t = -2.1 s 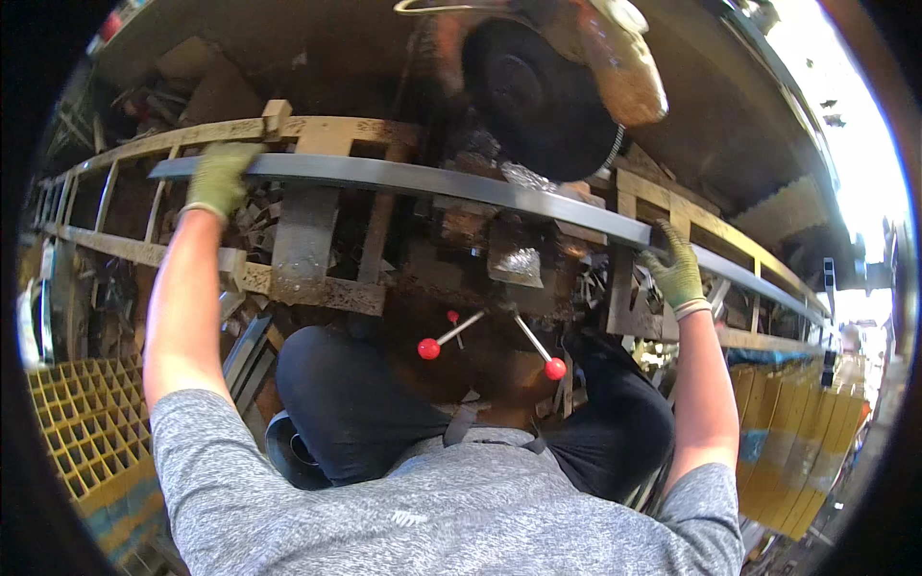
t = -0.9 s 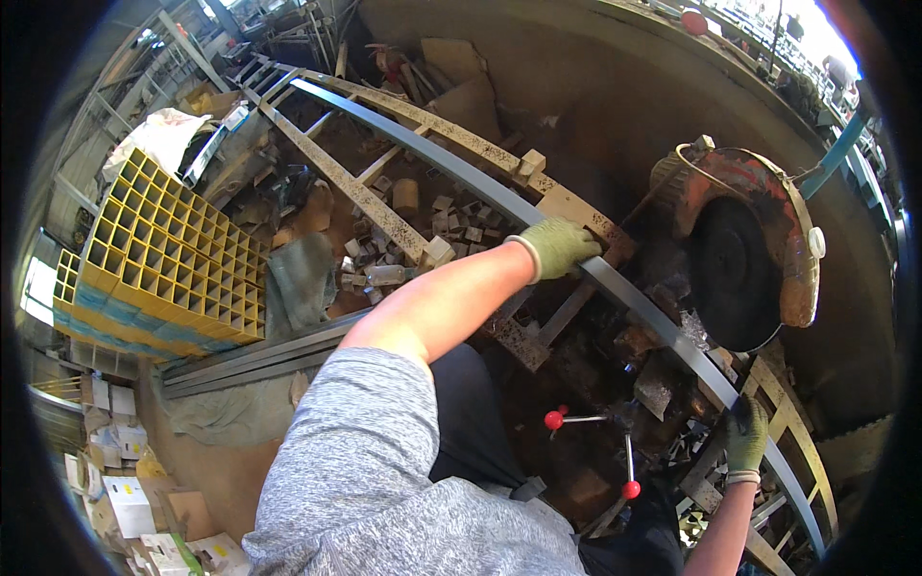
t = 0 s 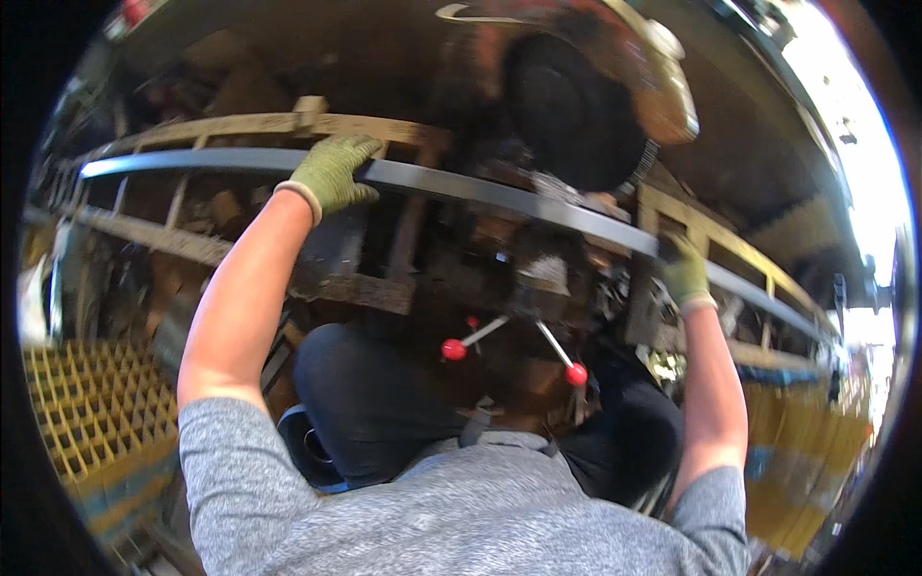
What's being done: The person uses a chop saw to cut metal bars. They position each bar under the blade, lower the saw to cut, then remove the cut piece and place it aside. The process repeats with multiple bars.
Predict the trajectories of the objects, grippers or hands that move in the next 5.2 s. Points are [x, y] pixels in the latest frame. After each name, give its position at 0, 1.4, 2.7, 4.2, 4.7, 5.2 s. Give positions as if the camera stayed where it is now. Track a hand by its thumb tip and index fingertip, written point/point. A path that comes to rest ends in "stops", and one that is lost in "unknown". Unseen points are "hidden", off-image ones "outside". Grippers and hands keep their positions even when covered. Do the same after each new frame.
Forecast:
long grey square metal bar: [497, 196] [552, 210] [508, 198] [516, 199] [522, 201] [530, 203]
vise handwheel with red knobs: [516, 334] [497, 325] [492, 331] stops
left hand: [368, 187]/[376, 140] [492, 348]/[478, 319] [444, 167]/[440, 147] [434, 165]/[424, 155] stops
right hand: [657, 259]/[663, 234] [494, 357]/[514, 340] unknown

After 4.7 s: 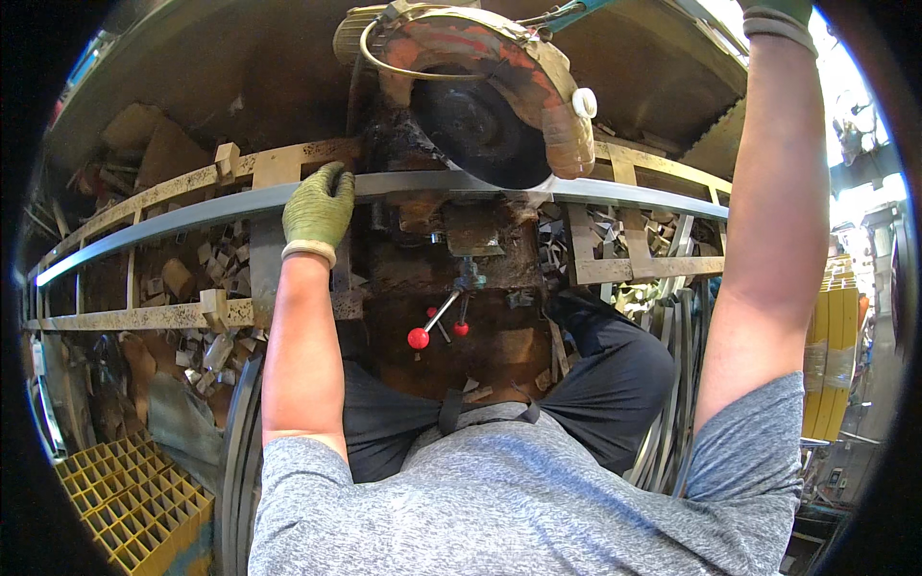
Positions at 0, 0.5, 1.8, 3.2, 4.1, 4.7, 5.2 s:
chop saw head with blue lever: hidden hidden [478, 89] [485, 105] [494, 99] [497, 99] [484, 110]

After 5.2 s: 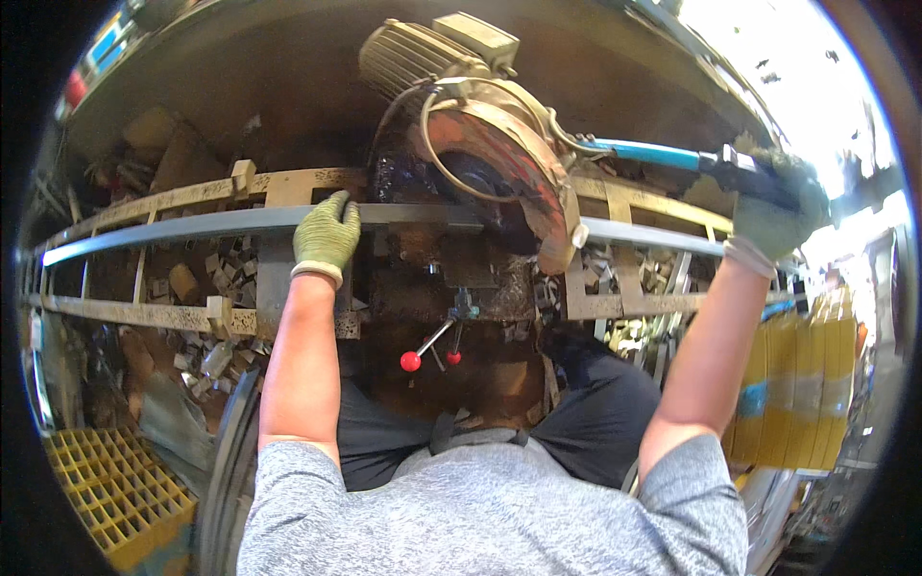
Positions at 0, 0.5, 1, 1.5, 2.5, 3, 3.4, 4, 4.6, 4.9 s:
long grey square metal bar: [447, 215] [433, 212] [419, 216] [658, 243] stops
shorter grey metal bar with mitred end: hidden hidden hidden [234, 223] [234, 223] [234, 223] [254, 215] [179, 285] [227, 359] [223, 475]
chop saw head with blue lever: [483, 151] [486, 122] [458, 92] stops
vise handwheel with red knobs: [439, 340] [439, 340] [439, 340] [439, 340] [460, 340] [448, 347] [449, 343] [440, 350] stops
left hand: [353, 203]/[343, 192] [365, 207]/[357, 196] [366, 210]/[355, 202] [405, 247]/[394, 237] [490, 360]/[479, 362] [320, 236]/[330, 242] [320, 199]/[325, 208] [222, 259]/[241, 249] [138, 398]/[135, 342] [175, 548]/[136, 479]
right hand: [815, 177]/[803, 159] outside unknown

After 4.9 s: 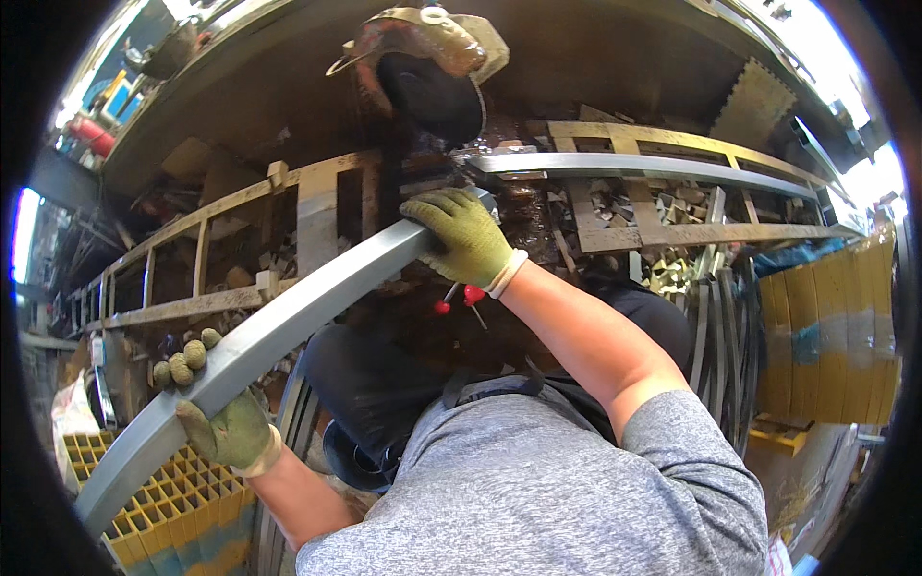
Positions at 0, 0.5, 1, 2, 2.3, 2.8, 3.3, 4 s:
shorter grey metal bar with mitred end: [238, 360] [231, 507] [231, 555] [202, 569] [210, 550] [256, 501] [208, 462] [208, 462]
left hand: [185, 416]/[170, 365] [274, 464]/[235, 428] [252, 485]/[248, 469] [260, 523]/[260, 517] [273, 491]/[279, 480] [302, 452]/[309, 446] [270, 424]/[266, 417] [541, 186]/[539, 150]
right hand: [426, 250]/[407, 205] [429, 244]/[394, 219] [340, 296]/[300, 287] [275, 441]/[252, 435] [304, 441]/[283, 432] [298, 361]/[281, 350] [398, 300]/[380, 276] [613, 165]/[600, 171]

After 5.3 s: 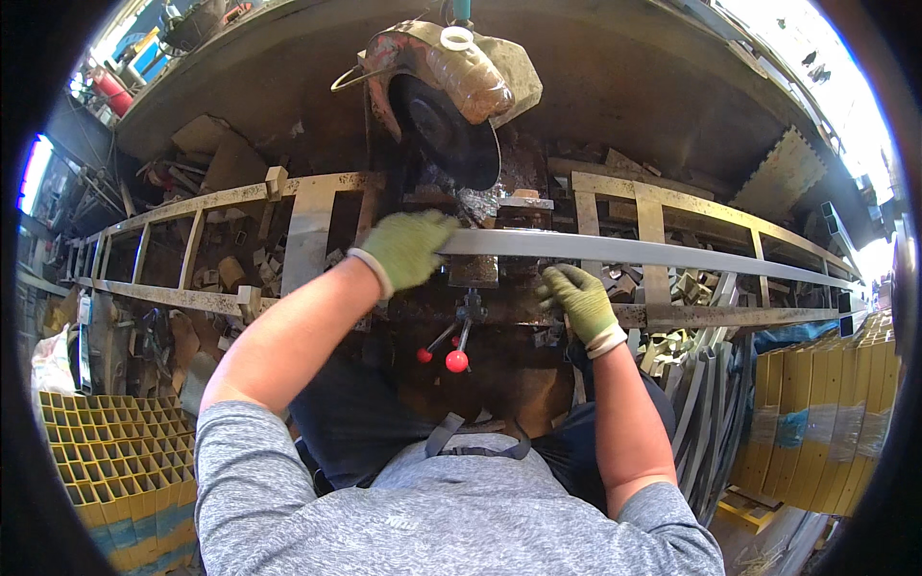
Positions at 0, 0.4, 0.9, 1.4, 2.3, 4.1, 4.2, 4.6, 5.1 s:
long grey square metal bar: [648, 253] [568, 222] [468, 217] [423, 216] [405, 217] [484, 218] [483, 217] [463, 217] [463, 217]
left hand: [436, 256]/[450, 225] [299, 227]/[318, 204] [369, 237]/[374, 203] [269, 224]/[264, 184] [312, 228]/[327, 209] [384, 226]/[394, 198] [385, 227]/[395, 198] [442, 344]/[439, 345] [444, 346]/[423, 333]
right hand: [553, 268]/[547, 267] [538, 276]/[538, 259] [534, 283]/[532, 267] [548, 286]/[545, 271] [535, 287]/[532, 272] [424, 376]/[437, 356] [439, 373]/[450, 353] [458, 374]/[497, 336] [451, 369]/[470, 336]

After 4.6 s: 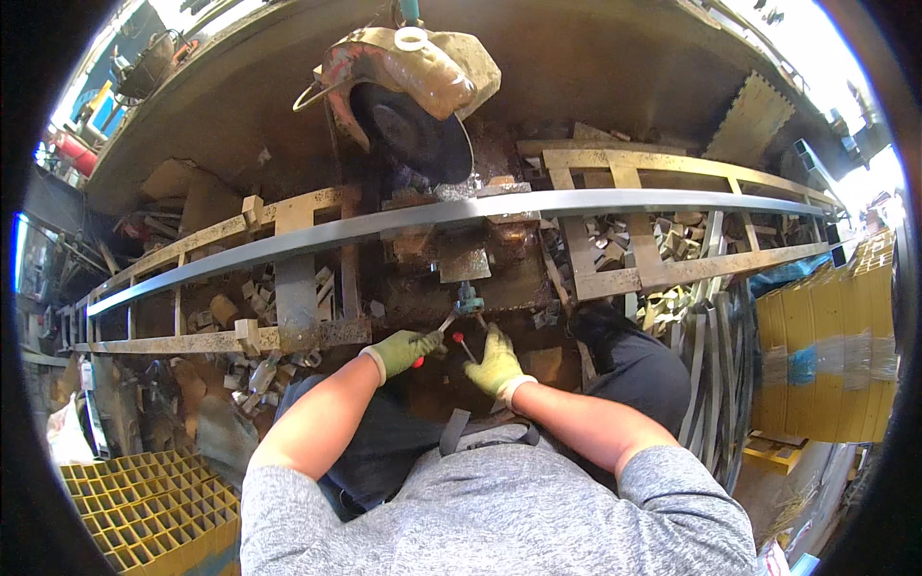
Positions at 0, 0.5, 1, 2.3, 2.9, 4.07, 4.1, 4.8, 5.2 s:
chop saw head with blue lever: [408, 98] [408, 98] [408, 98] [441, 108] [424, 123] [429, 118] [431, 118] [433, 128] [433, 128]
left hand: [444, 342]/[441, 343] [446, 343]/[424, 334] [451, 342]/[448, 350] [450, 303]/[455, 291] [476, 333]/[481, 319] [466, 329]/[473, 316] [467, 329]/[474, 316] [475, 334]/[483, 323] [475, 335]/[483, 324]
right hand: [466, 368]/[496, 324] [458, 365]/[470, 329] [535, 252]/[525, 239] unknown

